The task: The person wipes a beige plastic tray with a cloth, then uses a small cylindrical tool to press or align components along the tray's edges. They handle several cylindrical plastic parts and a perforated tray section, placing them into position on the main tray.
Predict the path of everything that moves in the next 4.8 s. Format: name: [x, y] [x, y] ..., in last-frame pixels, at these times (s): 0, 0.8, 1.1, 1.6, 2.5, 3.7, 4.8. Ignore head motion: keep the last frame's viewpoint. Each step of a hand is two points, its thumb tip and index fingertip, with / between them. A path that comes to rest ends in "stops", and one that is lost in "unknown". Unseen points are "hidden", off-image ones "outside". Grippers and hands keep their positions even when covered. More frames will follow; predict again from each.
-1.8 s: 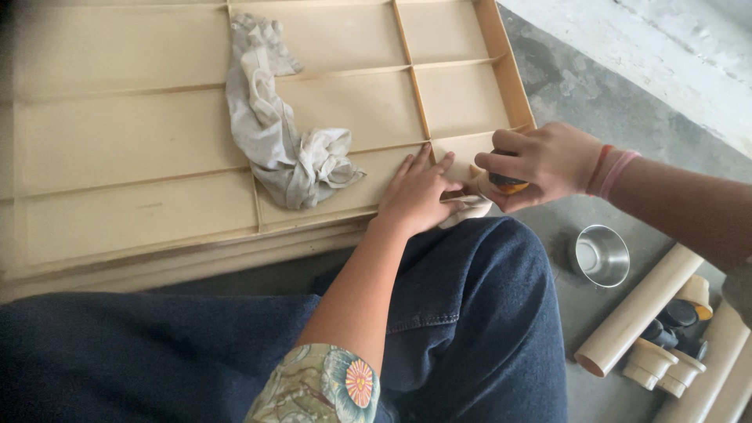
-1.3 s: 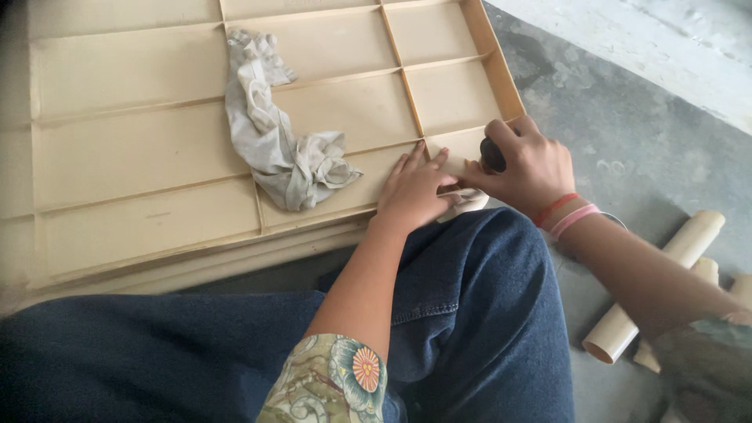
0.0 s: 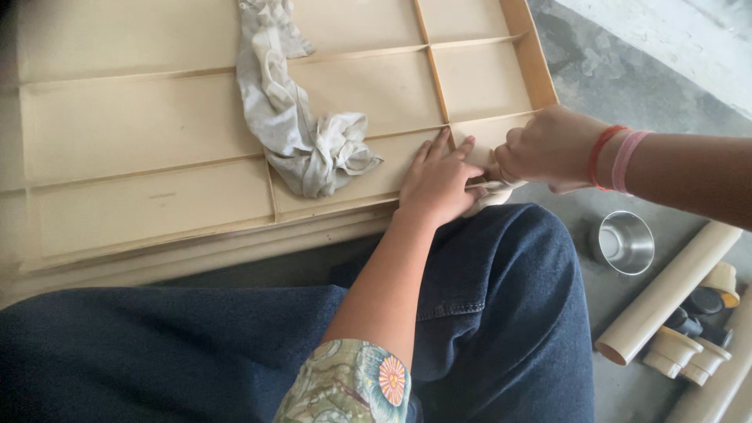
black caster wheel with beige socket: [517, 165] [525, 151] [525, 168] [522, 162] [527, 164] [537, 172] [557, 157]
left hand: [484, 195]/[482, 177] [484, 193]/[482, 175] [487, 194]/[485, 175] [486, 195]/[485, 177] [486, 198]/[485, 177] [484, 195]/[486, 178] [507, 200]/[494, 153]
right hand: [542, 164]/[520, 153] [518, 161]/[501, 139] [552, 183]/[550, 177] [532, 166]/[516, 138] [528, 174]/[515, 167] [545, 199]/[549, 185] [588, 124]/[562, 139]

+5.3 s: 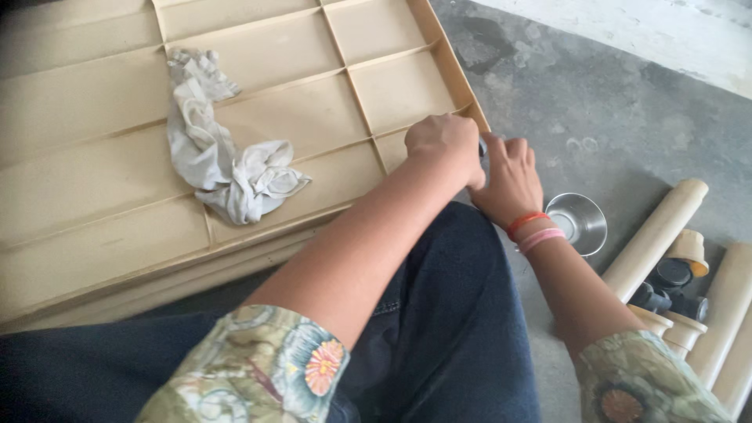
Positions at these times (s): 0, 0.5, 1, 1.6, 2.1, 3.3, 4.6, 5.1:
black caster wheel with beige socket: [476, 153] [440, 164] [444, 167] [449, 171] [446, 170] [451, 165] [455, 159] [441, 157]
left hand: [469, 188]/[455, 158] [501, 192]/[479, 160] [439, 165]/[431, 150] [465, 179]/[442, 148] [453, 164]/[450, 152] [451, 191]/[447, 148] [475, 168]/[447, 145] [457, 174]/[444, 137]
right hand: [467, 178]/[485, 131] [461, 187]/[464, 133] [462, 163]/[456, 138] [465, 167]/[462, 137] [459, 170]/[462, 148] [462, 171]/[464, 144] [467, 168]/[468, 139] [461, 164]/[462, 136]

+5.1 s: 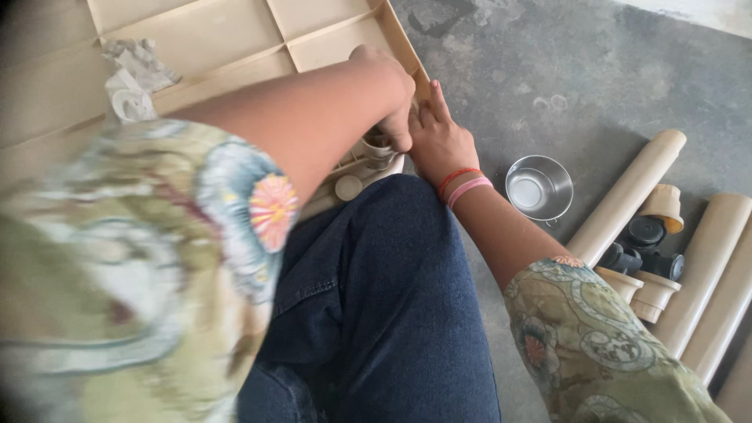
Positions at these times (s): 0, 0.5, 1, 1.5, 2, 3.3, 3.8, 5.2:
black caster wheel with beige socket: [380, 136] [386, 154] [393, 151] [384, 134] [359, 144] [377, 142] stops
left hand: [396, 153]/[384, 114] [379, 150]/[386, 127] [373, 162]/[401, 141] [412, 138]/[383, 134] [340, 210]/[310, 141] [331, 189]/[313, 140] stops
right hand: [415, 140]/[412, 110] [412, 149]/[409, 118] [409, 150]/[406, 126] [413, 151]/[408, 116] [335, 169]/[373, 144] [392, 155]/[369, 137] [347, 162]/[378, 162] [394, 162]/[385, 136]

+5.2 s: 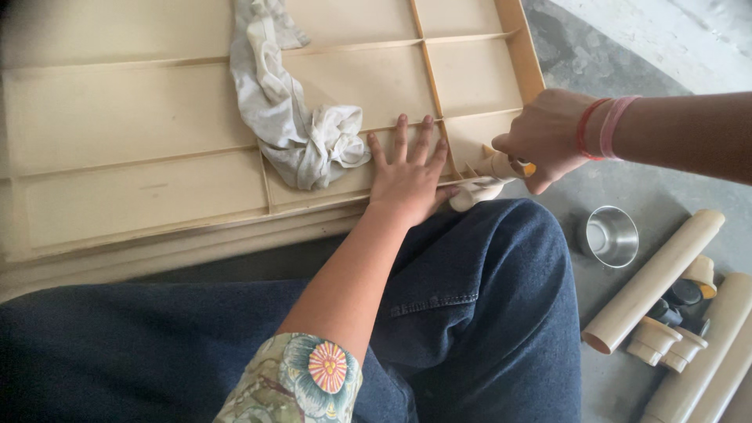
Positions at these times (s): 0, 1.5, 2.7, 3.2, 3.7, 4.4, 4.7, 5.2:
black caster wheel with beige socket: [521, 163] [522, 158] [522, 155] [552, 153] [530, 155] [548, 158] [539, 161] [526, 159]
right hand: [538, 185]/[527, 157] [545, 180]/[525, 150] [536, 169]/[531, 149] [524, 181]/[546, 173] [526, 189]/[544, 166] [525, 182]/[539, 176] [529, 187]/[543, 181] [547, 167]/[534, 151]

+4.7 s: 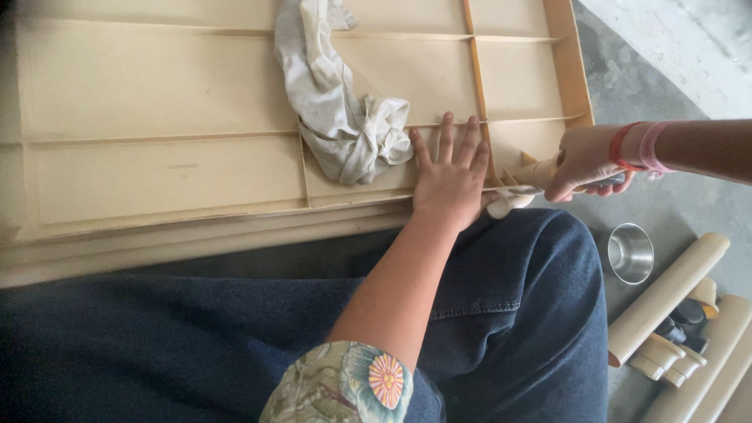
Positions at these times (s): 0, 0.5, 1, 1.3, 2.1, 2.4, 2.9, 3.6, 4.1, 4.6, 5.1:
black caster wheel with beige socket: [576, 175] [559, 172] [583, 169] [593, 173] [564, 173] [559, 176] [586, 178] [573, 171] [592, 179] [573, 176] [609, 176]
left hand: [501, 193]/[485, 141] [499, 195]/[485, 141] [503, 199]/[489, 142] [504, 199]/[490, 145] [505, 200]/[493, 145] [504, 204]/[491, 149] [502, 202]/[489, 145] [506, 203]/[493, 147] [506, 202]/[493, 146] [504, 204]/[493, 148] [547, 196]/[563, 131]
right hand: [561, 201]/[577, 196] [581, 182]/[569, 165] [560, 211]/[568, 189] [571, 203]/[582, 197] [582, 179]/[565, 164] [578, 196]/[554, 169] [563, 206]/[578, 196] [593, 202]/[576, 169] [568, 206]/[581, 197] [575, 209]/[596, 189] [615, 255]/[635, 192]

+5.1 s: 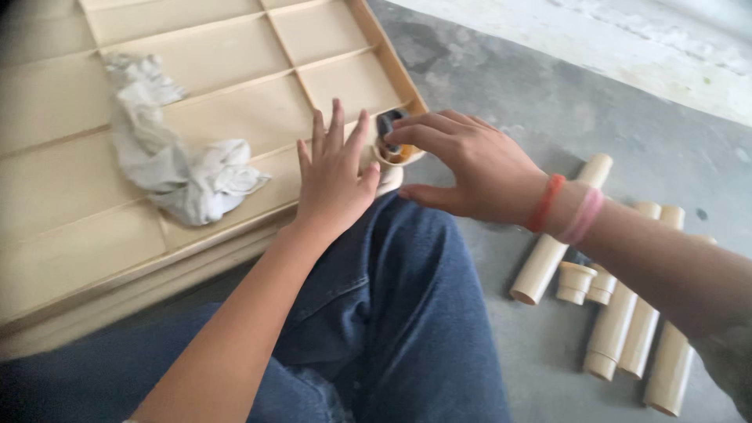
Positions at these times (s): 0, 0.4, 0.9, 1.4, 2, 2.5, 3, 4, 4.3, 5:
black caster wheel with beige socket: [576, 275] [580, 260] [619, 246] [531, 174] [207, 205] outside outside outside outside outside
left hand: [379, 168]/[368, 112] [556, 265]/[590, 230] [571, 280]/[556, 222] [501, 197]/[497, 166] [152, 229]/[185, 181] outside outside outside outside outside
right hand: [408, 198]/[395, 143] [581, 254]/[589, 237] [605, 255]/[624, 256] [571, 184]/[592, 162] [197, 215]/[229, 171] outside outside outside outside outside

